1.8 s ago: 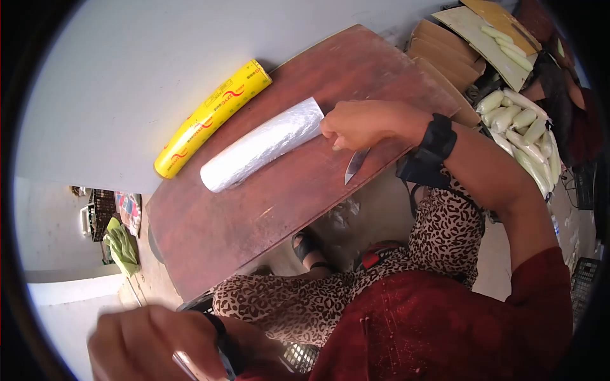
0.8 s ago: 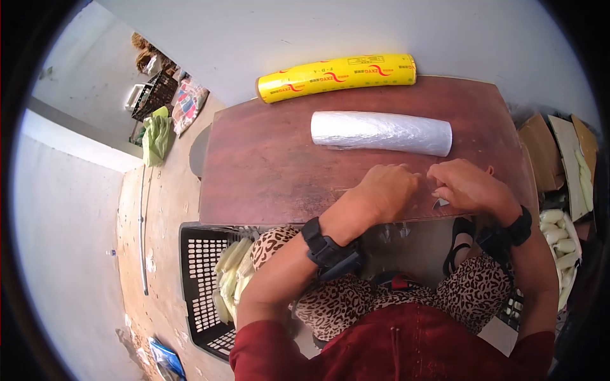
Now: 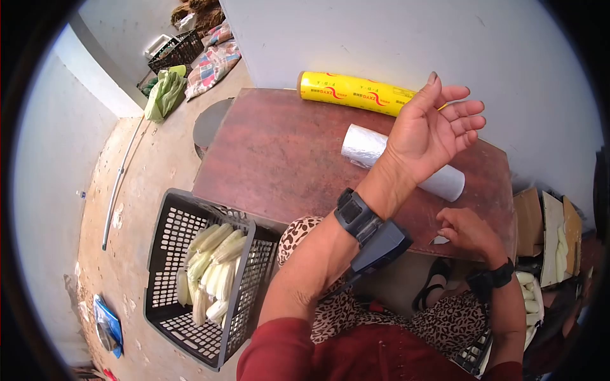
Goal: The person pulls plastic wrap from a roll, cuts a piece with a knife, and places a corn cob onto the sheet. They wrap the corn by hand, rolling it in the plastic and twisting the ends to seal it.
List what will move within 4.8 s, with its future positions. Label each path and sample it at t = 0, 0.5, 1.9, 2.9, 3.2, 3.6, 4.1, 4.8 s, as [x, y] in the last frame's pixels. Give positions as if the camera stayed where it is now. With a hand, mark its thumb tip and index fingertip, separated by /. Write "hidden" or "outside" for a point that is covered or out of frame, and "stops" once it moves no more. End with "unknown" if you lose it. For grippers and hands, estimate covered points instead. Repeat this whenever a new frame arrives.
clear plastic wrap roll: [381, 152] [381, 152] [381, 152] [381, 152] [381, 152] [381, 152] [381, 152] [399, 147]
left hand: [426, 74]/[464, 90] [425, 76]/[452, 93] [327, 161]/[328, 165] [349, 156]/[347, 156] [346, 159]/[343, 157] [344, 153]/[344, 160] [363, 136]/[361, 152] [349, 151]/[349, 150]
right hand: [442, 234]/[443, 222] [436, 232]/[436, 220] [435, 220]/[452, 209] [457, 195]/[457, 192] [463, 187]/[463, 186] [463, 187]/[463, 187] [465, 188]/[465, 188] [462, 192]/[461, 191]

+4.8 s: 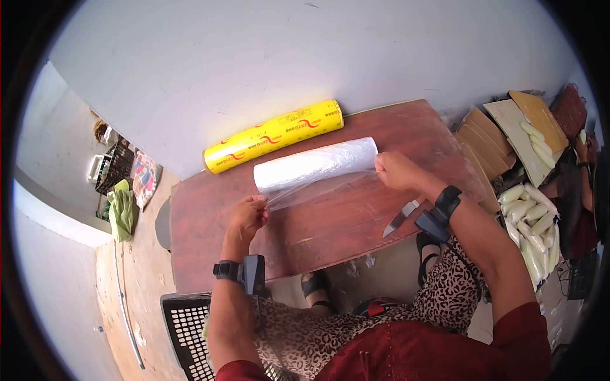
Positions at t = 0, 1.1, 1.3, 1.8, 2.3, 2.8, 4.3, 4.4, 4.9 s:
clear plastic wrap roll: [315, 164] [328, 156] [325, 155] [320, 154] [317, 155] [311, 154] [306, 161] stops
left hand: [264, 200]/[264, 200] [237, 154]/[238, 152] [231, 151]/[233, 150] [223, 153]/[225, 152] [216, 172]/[216, 175] [268, 255]/[266, 257] [264, 277]/[259, 277] [266, 274]/[262, 274] [304, 287]/[303, 283]
right hand: [383, 172]/[381, 171] [379, 121]/[377, 120] [379, 117]/[377, 117] [389, 125]/[388, 125] [395, 151]/[394, 151] [402, 218]/[405, 215] [399, 237]/[399, 234] [400, 237]/[398, 234] [406, 239]/[400, 233]

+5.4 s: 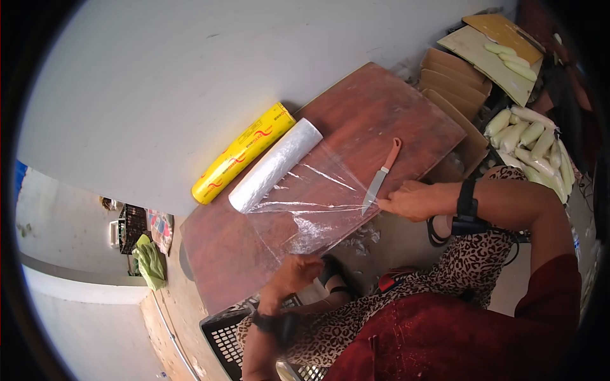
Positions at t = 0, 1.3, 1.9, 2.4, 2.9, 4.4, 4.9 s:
husked pale corn cob: [520, 70] [520, 70] [520, 70] [520, 70] [520, 70] [486, 55] [295, 214]
left hand: [321, 270]/[322, 263] [331, 267]/[320, 241] [329, 267]/[316, 246] [328, 271]/[317, 247] [331, 264]/[325, 241] [329, 271]/[325, 246] [326, 272]/[324, 246]
right hand: [404, 212]/[391, 204] [410, 211]/[400, 208] [441, 177]/[436, 167] [510, 104]/[508, 87] [523, 78]/[521, 64] [494, 68]/[491, 55] [324, 208]/[301, 194]

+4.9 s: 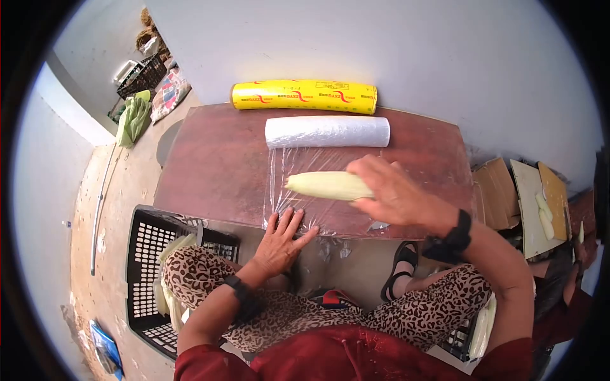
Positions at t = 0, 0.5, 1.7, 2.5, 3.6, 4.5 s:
husked pale corn cob: [334, 186] [316, 210] [318, 214] [324, 214] [331, 215] [322, 213]
left hand: [296, 250]/[316, 228] [296, 247]/[314, 229] [258, 210]/[253, 206] [311, 228]/[315, 204] [295, 217]/[293, 213] [275, 213]/[275, 207]
right hand: [360, 202]/[354, 174] [335, 223]/[329, 202] [336, 227]/[329, 205] [337, 226]/[328, 204] [356, 223]/[352, 207] [357, 222]/[352, 206]

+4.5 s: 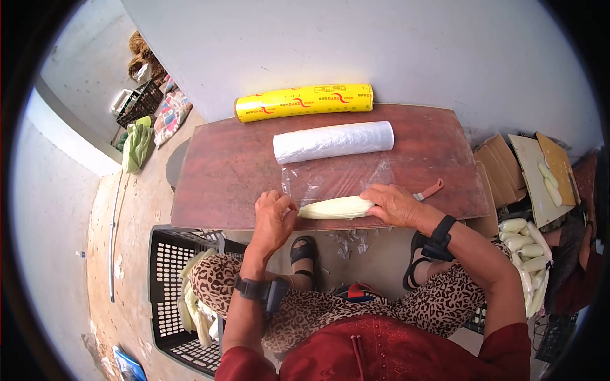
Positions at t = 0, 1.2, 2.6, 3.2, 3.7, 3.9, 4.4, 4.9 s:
left hand: [293, 213]/[293, 208] [286, 206]/[287, 205] [275, 202]/[277, 191] [348, 228]/[344, 194] [349, 219]/[345, 193] [348, 218]/[344, 194] [345, 217]/[341, 190] [323, 220]/[310, 205]
right hand: [371, 212]/[365, 198] [368, 218]/[361, 198] [369, 216]/[358, 201] [373, 215]/[359, 199] [405, 185]/[397, 181] [392, 166]/[382, 157] [356, 216]/[349, 198] [361, 215]/[355, 195]

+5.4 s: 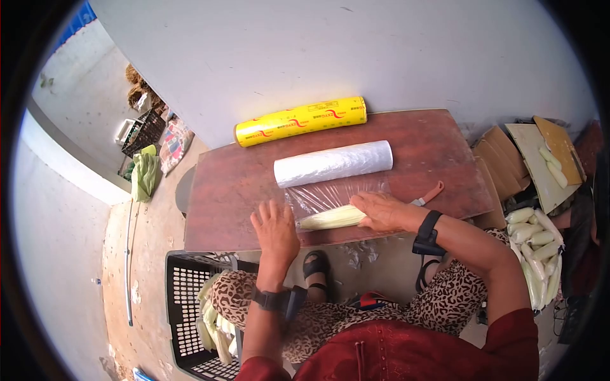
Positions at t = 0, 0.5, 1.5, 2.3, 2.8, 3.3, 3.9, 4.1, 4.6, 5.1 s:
knife with orange handle: [420, 201] [420, 201] [420, 201] [420, 201] [420, 201] [420, 201] [420, 201] [420, 201] [405, 209] [418, 202]
left hand: [290, 227]/[285, 206] [339, 228]/[326, 208] [279, 223]/[279, 215] [353, 236]/[342, 209] [352, 236]/[343, 213] [347, 238]/[344, 213] [321, 242]/[312, 223] [317, 242]/[305, 227] [282, 235]/[287, 224] [315, 237]/[314, 220]
right hand: [362, 224]/[357, 207] [364, 222]/[355, 200] [355, 227]/[356, 212] [352, 209]/[354, 204] [363, 186]/[353, 174] [373, 185]/[363, 176] [360, 237]/[351, 215] [360, 237]/[351, 217] [410, 209]/[404, 196] [437, 205]/[435, 197]

